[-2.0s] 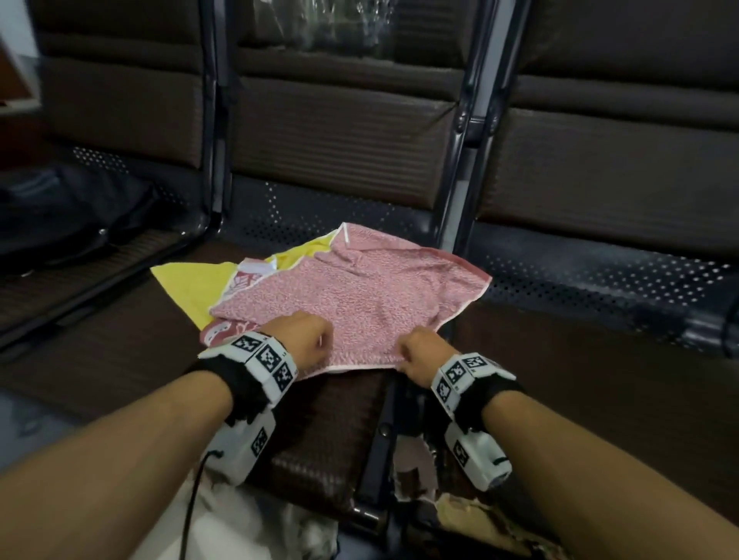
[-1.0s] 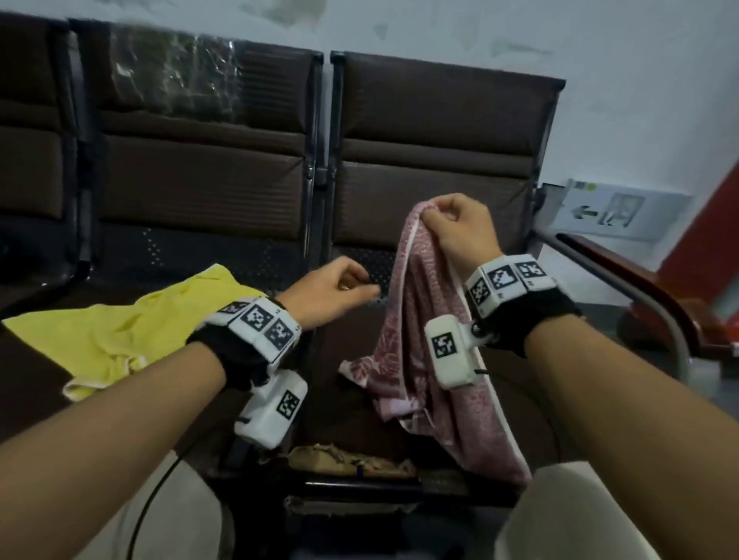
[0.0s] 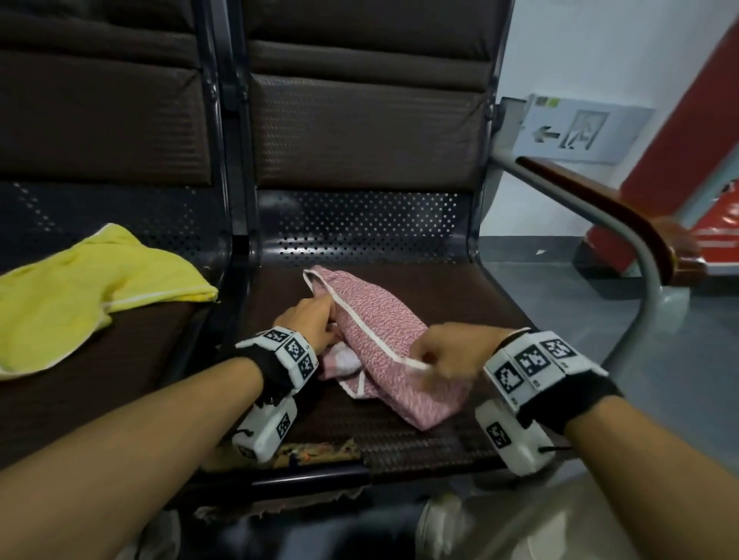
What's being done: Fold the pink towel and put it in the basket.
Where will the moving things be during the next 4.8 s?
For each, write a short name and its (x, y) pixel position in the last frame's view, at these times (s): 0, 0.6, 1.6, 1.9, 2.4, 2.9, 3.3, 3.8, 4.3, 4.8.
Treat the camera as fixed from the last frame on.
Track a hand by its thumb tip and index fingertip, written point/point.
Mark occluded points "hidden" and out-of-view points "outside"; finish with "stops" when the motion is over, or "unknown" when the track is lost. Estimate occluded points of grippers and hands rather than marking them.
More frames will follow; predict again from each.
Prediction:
pink towel with white trim: (383, 346) (328, 326) (311, 342) (314, 344) (270, 321) (243, 329) (268, 338) (263, 320) (282, 282) (307, 344)
left hand: (335, 330)/(334, 315) (248, 216)/(248, 240) (281, 262)/(279, 277) (284, 279)/(279, 282) (195, 207)/(199, 221) (147, 203)/(168, 216) (143, 212)/(148, 211) (132, 225)/(129, 227) (92, 179)/(109, 183) (20, 70)/(42, 73)
right hand: (412, 384)/(427, 378) (373, 249)/(357, 244) (287, 280)/(297, 285) (282, 286)/(292, 287) (288, 290)/(299, 309) (322, 298)/(333, 309) (385, 332)/(374, 296) (394, 281)/(396, 282) (429, 182)/(433, 180) (498, 88)/(502, 112)

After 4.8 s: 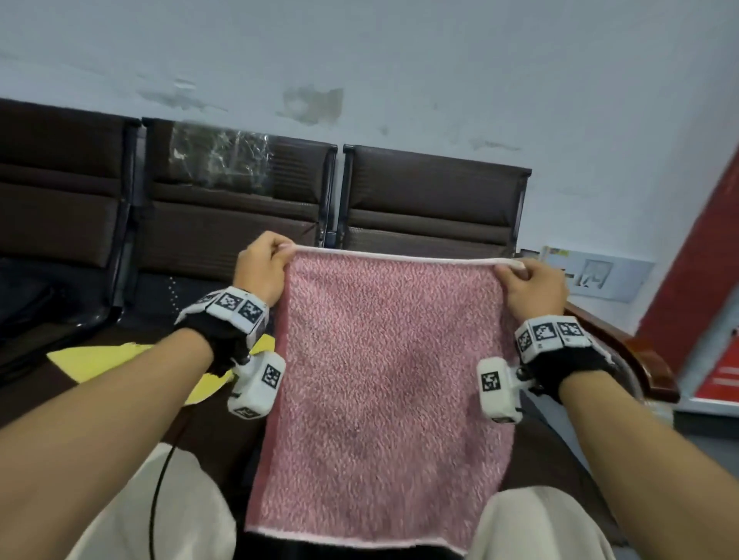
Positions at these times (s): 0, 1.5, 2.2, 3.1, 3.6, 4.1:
pink towel with white trim: (387, 395) (368, 414) (376, 417) (360, 412) (363, 407) (382, 340)
left hand: (289, 249)/(292, 249) (367, 348)/(376, 347) (362, 364)/(371, 361) (329, 350)/(341, 348) (332, 339)/(347, 324) (327, 244)/(336, 237)
right hand: (500, 265)/(503, 276) (372, 354)/(380, 358) (394, 386)/(405, 379) (390, 379)/(395, 381) (402, 359)/(393, 334) (418, 244)/(414, 238)

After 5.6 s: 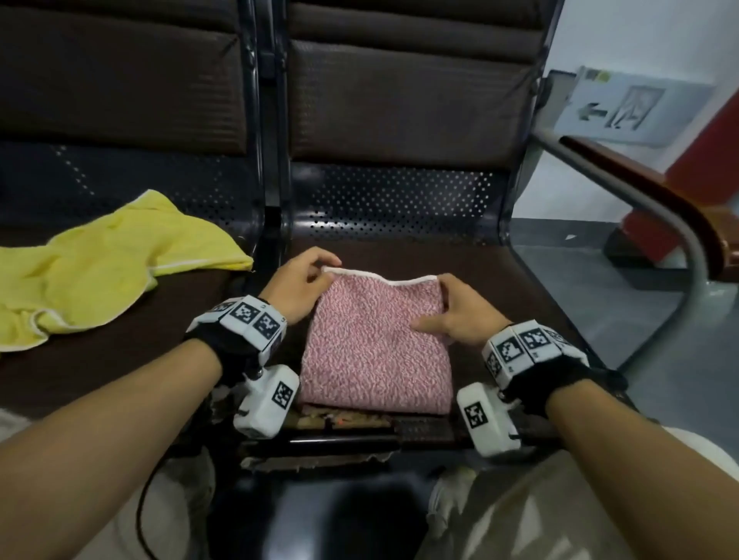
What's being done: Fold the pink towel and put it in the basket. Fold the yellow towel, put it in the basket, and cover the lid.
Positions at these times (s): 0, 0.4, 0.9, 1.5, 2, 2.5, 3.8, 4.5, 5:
pink towel with white trim: (376, 343) (366, 349) (369, 352) (369, 351) (364, 349) (503, 358) outside hidden hidden
left hand: (333, 276)/(340, 267) (328, 302)/(327, 284) (341, 398)/(344, 344) (327, 329)/(323, 331) (329, 335)/(315, 322) (568, 396)/(549, 321) outside (523, 233)/(522, 250) (138, 282)/(144, 282)
right hand: (408, 324)/(421, 289) (383, 357)/(393, 339) (410, 364)/(401, 342) (409, 335)/(425, 337) (399, 325)/(424, 338) (595, 301)/(618, 284) outside (572, 298)/(558, 297) (236, 275)/(244, 274)

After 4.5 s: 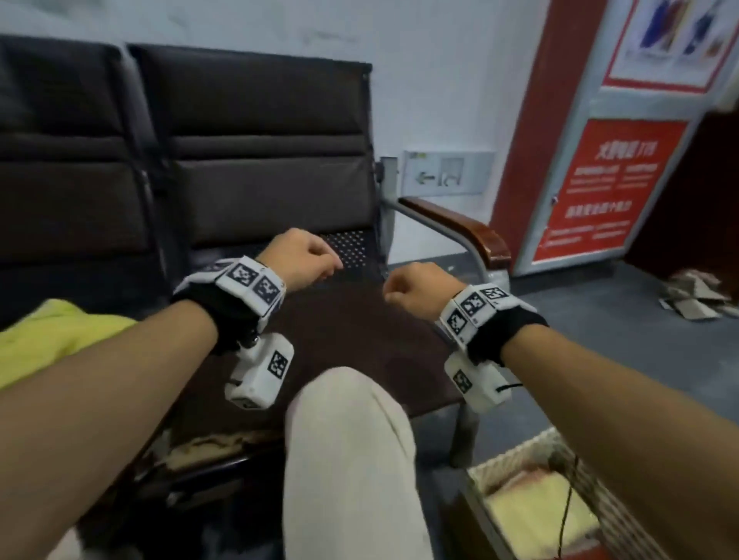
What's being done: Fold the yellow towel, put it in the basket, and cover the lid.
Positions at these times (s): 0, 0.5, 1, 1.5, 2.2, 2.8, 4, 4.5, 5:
yellow towel with white trim: (48, 337) (48, 337) outside outside (104, 302) (172, 331) (166, 311) (170, 317) (152, 308)
left hand: (334, 260)/(337, 271) (46, 372)/(52, 372) (6, 419)/outside (61, 308)/(57, 309) (148, 285)/(131, 310) (187, 314)/(188, 316) (199, 287)/(207, 285) (201, 279)/(204, 281) (202, 297)/(204, 290)
right hand: (382, 295)/(379, 297) (143, 344)/(151, 343) (58, 394)/(45, 372) (105, 276)/(116, 286) (197, 229)/(195, 231) (282, 336)/(285, 328) (260, 282)/(268, 288) (256, 284)/(246, 280) (227, 287)/(230, 290)

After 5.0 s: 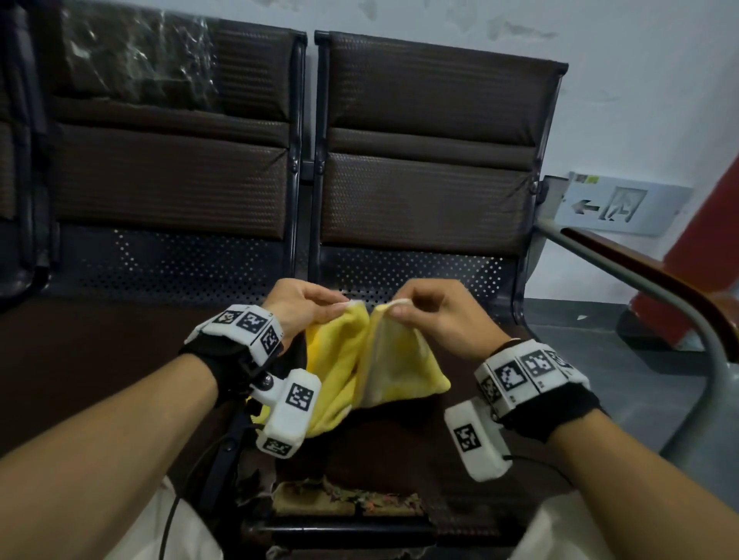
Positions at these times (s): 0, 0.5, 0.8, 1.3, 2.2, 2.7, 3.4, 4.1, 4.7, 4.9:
yellow towel with white trim: (363, 365) (366, 384) (366, 380) (360, 350) (386, 348) (417, 372) (408, 370) (398, 381) (391, 407) (390, 418)
left hand: (345, 311)/(347, 301) (360, 301)/(367, 305) (367, 318)/(374, 308) (312, 274)/(336, 271) (297, 259)/(308, 252) (331, 227)/(344, 250) (317, 239)/(330, 257) (281, 233)/(287, 236) (344, 274)/(345, 267) (348, 281)/(355, 282)
right hand: (387, 311)/(389, 317) (367, 328)/(371, 334) (370, 319)/(375, 324) (398, 342)/(432, 345) (489, 286)/(479, 284) (528, 290)/(537, 295) (560, 263)/(551, 259) (529, 252)/(527, 256) (437, 288)/(429, 287) (416, 321)/(408, 311)

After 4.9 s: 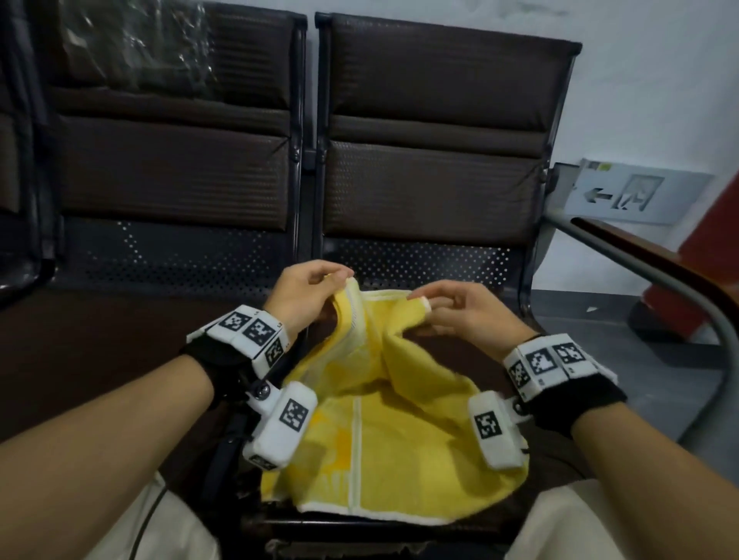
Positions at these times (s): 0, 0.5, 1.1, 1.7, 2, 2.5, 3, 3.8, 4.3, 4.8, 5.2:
yellow towel with white trim: (390, 413) (389, 424) (400, 428) (371, 410) (366, 405) (373, 418) (400, 417) (416, 352) (423, 191) (433, 431) (434, 453)
left hand: (348, 274)/(355, 275) (368, 300)/(372, 296) (390, 321)/(391, 313) (314, 300)/(337, 281) (313, 281)/(329, 271) (322, 299)/(341, 286) (339, 271)/(352, 273) (340, 164)/(352, 162) (372, 57)/(389, 53) (378, 409)/(393, 408) (385, 406)/(390, 405)
right hand: (418, 315)/(409, 305) (404, 310)/(413, 318) (379, 323)/(388, 329) (404, 326)/(384, 300) (406, 328)/(387, 297) (447, 348)/(430, 328) (467, 298)/(479, 275) (490, 185)/(506, 200) (508, 98)/(504, 102) (497, 429)/(494, 429) (484, 490)/(484, 458)

